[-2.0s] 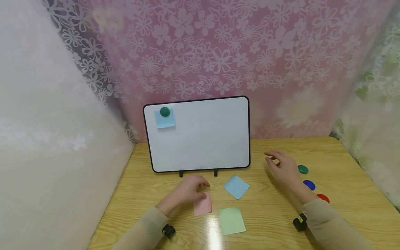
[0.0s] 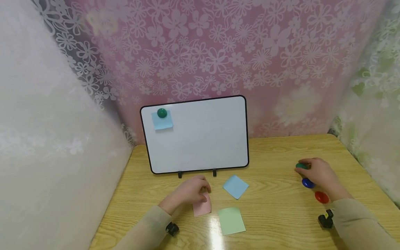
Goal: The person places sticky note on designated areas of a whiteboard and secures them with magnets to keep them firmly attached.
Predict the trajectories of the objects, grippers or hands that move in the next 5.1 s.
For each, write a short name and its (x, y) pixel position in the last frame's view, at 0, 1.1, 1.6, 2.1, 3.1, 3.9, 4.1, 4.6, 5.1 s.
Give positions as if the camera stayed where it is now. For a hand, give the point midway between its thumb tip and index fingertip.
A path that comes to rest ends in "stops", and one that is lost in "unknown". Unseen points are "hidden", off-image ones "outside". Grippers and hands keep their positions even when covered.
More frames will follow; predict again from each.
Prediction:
pink sticky note: (201, 205) (201, 205) (201, 205) (202, 205) (210, 201) (210, 193) (209, 189) (208, 181) (206, 178)
left hand: (212, 196) (212, 196) (212, 197) (211, 193) (212, 189) (211, 182) (209, 180) (205, 172) (203, 171)

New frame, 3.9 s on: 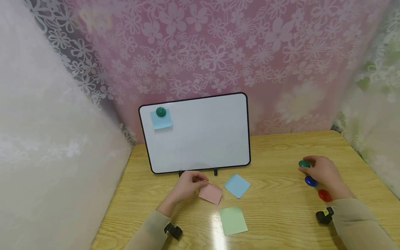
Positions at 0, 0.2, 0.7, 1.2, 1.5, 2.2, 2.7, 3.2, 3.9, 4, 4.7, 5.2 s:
pink sticky note: (211, 193) (210, 189) (208, 181) (207, 178) (206, 177) (201, 176) stops
green round magnet: (304, 164) (305, 164) (304, 164) (304, 164) (304, 164) (303, 159) (296, 158) (292, 157) (284, 157) (283, 158) (274, 160) (271, 159)
left hand: (212, 181) (210, 179) (205, 172) (204, 170) (202, 168) (198, 167) stops
right hand: (305, 163) (305, 163) (305, 163) (304, 163) (304, 162) (303, 158) (296, 158) (292, 156) (285, 156) (283, 157) (275, 158) (272, 159)

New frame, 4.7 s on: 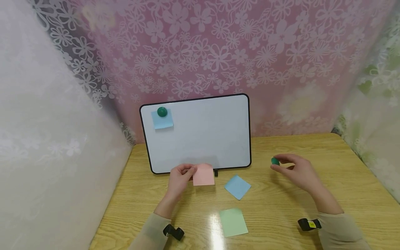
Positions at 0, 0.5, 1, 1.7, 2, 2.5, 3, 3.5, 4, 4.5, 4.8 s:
pink sticky note: (203, 175) (203, 175) (201, 173) (200, 167) (201, 161) (202, 150) (202, 142) (202, 136) (203, 132) (200, 126) (198, 123)
green round magnet: (276, 162) (272, 161) (269, 163) (253, 162) (241, 157) (227, 149) (219, 137) (212, 130) (208, 123) (202, 116) (201, 115)
left hand: (201, 167) (200, 167) (198, 165) (198, 158) (199, 153) (199, 142) (199, 135) (199, 129) (200, 124) (199, 118) (197, 114)
right hand: (277, 161) (273, 161) (270, 163) (253, 162) (243, 157) (228, 151) (220, 139) (214, 131) (210, 123) (204, 117) (203, 115)

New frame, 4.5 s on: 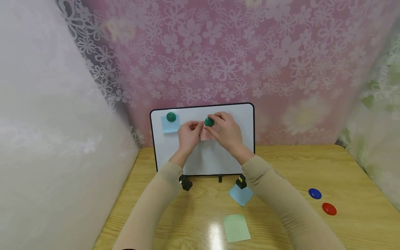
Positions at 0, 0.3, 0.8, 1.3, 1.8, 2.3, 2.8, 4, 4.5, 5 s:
pink sticky note: (207, 131) (205, 128) (201, 123) stops
green round magnet: (209, 122) (208, 120) (205, 115) stops
left hand: (206, 123) (204, 120) (199, 115) (200, 115) (199, 115) (199, 115) (196, 115) (195, 120) (197, 124) (207, 136)
right hand: (211, 123) (210, 120) (207, 116) (206, 115) (204, 115) (204, 115) (207, 115) (218, 120) (223, 124) (233, 130)

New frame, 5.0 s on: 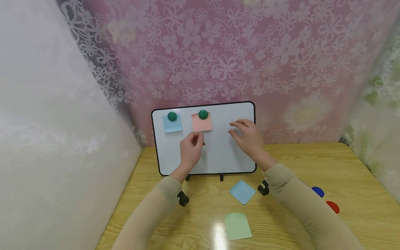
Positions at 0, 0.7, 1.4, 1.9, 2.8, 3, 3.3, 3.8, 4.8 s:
left hand: (207, 136) (218, 151) (227, 166) (236, 177) (245, 181) (246, 181) (246, 182) (244, 183) (242, 185)
right hand: (233, 129) (241, 140) (255, 153) (264, 165) (291, 173) (297, 174) (305, 177) (314, 181) (318, 190)

